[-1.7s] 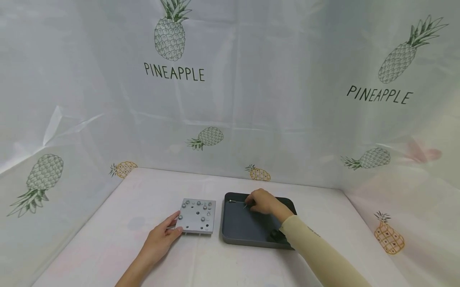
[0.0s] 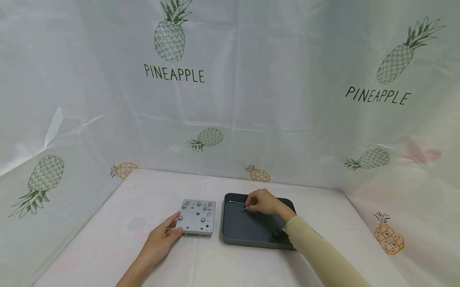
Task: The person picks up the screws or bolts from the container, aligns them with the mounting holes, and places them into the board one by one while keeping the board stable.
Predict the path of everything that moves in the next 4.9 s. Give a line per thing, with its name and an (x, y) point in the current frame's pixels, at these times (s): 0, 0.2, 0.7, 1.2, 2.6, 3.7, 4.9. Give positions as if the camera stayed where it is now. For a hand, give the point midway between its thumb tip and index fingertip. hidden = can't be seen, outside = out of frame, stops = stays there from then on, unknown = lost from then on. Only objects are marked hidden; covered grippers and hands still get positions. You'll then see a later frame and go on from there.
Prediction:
small silver screw: (245, 209) (244, 210) (238, 207) (221, 212) (206, 225) stops
right hand: (249, 212) (248, 212) (240, 209) (220, 216) (206, 229) (233, 207) (241, 211)

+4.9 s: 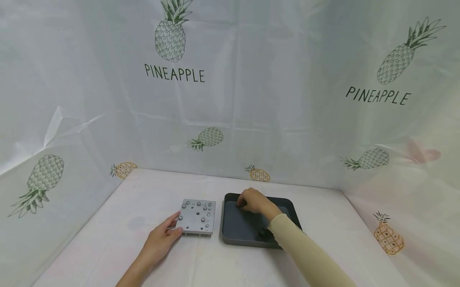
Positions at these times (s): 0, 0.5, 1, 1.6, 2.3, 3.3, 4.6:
small silver screw: (239, 206) (241, 208) (242, 210) (238, 207) (221, 208) (202, 225) (201, 226)
right hand: (241, 211) (242, 211) (244, 212) (239, 209) (220, 212) (201, 229) (203, 230)

